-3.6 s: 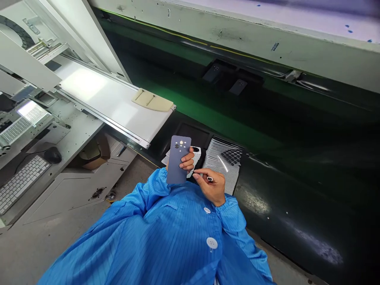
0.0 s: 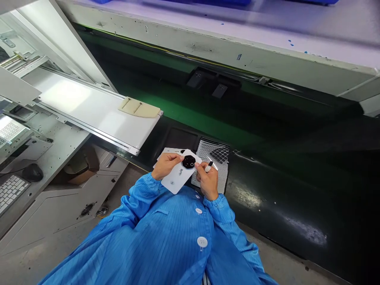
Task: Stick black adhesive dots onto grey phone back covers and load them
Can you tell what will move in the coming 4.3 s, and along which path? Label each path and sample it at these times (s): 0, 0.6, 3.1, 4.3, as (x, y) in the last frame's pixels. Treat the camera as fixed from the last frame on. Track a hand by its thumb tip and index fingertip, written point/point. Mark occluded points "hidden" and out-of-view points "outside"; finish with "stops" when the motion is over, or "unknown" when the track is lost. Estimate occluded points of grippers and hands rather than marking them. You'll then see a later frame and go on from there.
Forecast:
grey phone back cover with white inner side: (180, 172) (191, 160) hidden hidden
black tweezers with white grip: hidden (218, 166) (221, 181) (275, 215)
left hand: (186, 157)/(186, 162) (186, 169)/(184, 149) (193, 154)/(191, 147) unknown

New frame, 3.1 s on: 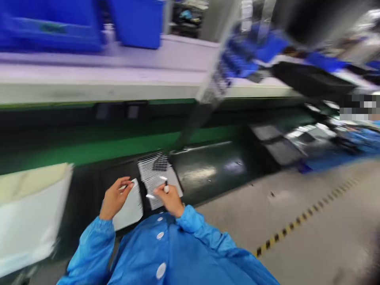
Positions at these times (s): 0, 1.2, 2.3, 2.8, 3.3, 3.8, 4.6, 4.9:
grey phone back cover with white inner side: hidden hidden hidden hidden hidden hidden (124, 189) (117, 180)
black tweezers with white grip: (166, 188) (206, 182) (187, 190) (183, 189) (178, 186) (175, 186) (177, 182) (175, 182)
long clear strip of black adhesive dots: (199, 115) (199, 115) (188, 128) (185, 135) (188, 127) (188, 130) (190, 128) (190, 128)
right hand: (154, 188)/(157, 194) (203, 175)/(195, 176) (196, 180)/(179, 187) (180, 188)/(176, 185) (170, 188)/(172, 184) (166, 187)/(168, 183) (170, 182)/(171, 180) (169, 183)/(170, 180)

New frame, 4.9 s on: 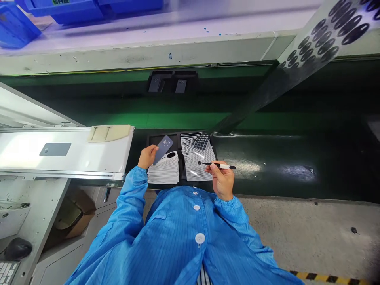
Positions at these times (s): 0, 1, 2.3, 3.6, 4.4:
grey phone back cover with white inner side: (162, 149) (185, 174) (183, 183) stops
black tweezers with white grip: (218, 165) (214, 165) (209, 173) (209, 174) (209, 176)
black oval adhesive dot: (199, 162) (196, 170) (193, 179) (193, 180) (192, 182)
left hand: (162, 149)/(162, 152) (185, 168)/(192, 166) (184, 177)/(192, 174) (184, 178)/(192, 176) (182, 180)/(190, 177)
right hand: (211, 164)/(212, 162) (205, 166)/(207, 165) (199, 174)/(202, 174) (199, 176)/(201, 175) (198, 178)/(201, 177)

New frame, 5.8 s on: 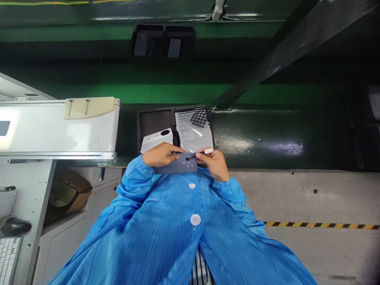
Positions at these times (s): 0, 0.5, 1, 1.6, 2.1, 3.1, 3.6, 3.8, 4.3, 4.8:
grey phone back cover with white inner side: (178, 163) (177, 163) (177, 163) (177, 163) (177, 163) (180, 163) (82, 122) (76, 124) (62, 127) (52, 128)
black tweezers with white grip: (206, 152) (205, 151) (205, 151) (205, 151) (205, 151) (204, 151) (221, 148) (220, 147) (214, 146) (224, 144)
left hand: (178, 156)/(187, 154) (177, 157)/(186, 154) (177, 157)/(186, 154) (177, 157)/(185, 154) (177, 157)/(184, 154) (184, 157)/(185, 154) (62, 116)/(65, 119) unknown
right hand: (196, 154)/(198, 153) (194, 154)/(197, 153) (194, 154)/(196, 153) (193, 153)/(196, 153) (193, 153)/(196, 153) (194, 151)/(196, 151) (206, 142)/(212, 142) (205, 143)/(210, 143) (200, 143)/(206, 142) (213, 141)/(215, 141)

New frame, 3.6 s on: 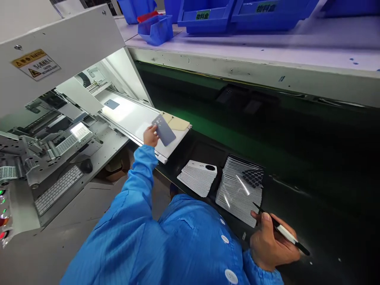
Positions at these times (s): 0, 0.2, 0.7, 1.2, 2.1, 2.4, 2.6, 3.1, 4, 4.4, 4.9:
grey phone back cover with white inner side: (164, 131) (160, 129) (151, 126) stops
grey phone back cover with white inner side: (202, 167) (202, 167) (202, 167) (202, 167) (202, 167) (202, 167) (202, 167) (202, 167) (204, 175) (206, 180) (220, 202)
black tweezers with white grip: (281, 230) (281, 229) (271, 221) (284, 228) (272, 220) (270, 219) (270, 218) (269, 217) (266, 215) (254, 205) (253, 210)
long clear strip of black adhesive dots: (253, 177) (253, 177) (253, 177) (253, 177) outside outside outside (379, 180) (369, 181) stops
black oval adhesive dot: hidden hidden hidden hidden hidden hidden hidden (247, 200) (241, 196) (229, 194) (229, 202)
right hand: (264, 211)/(269, 215) (263, 211)/(267, 215) (255, 206)/(259, 209) (270, 214)/(271, 216) (261, 210)/(262, 210) (260, 210)/(262, 209) (260, 210)/(261, 209) (257, 208)/(258, 208) (254, 206)/(258, 206) (247, 201)/(247, 200) (243, 204)/(244, 204)

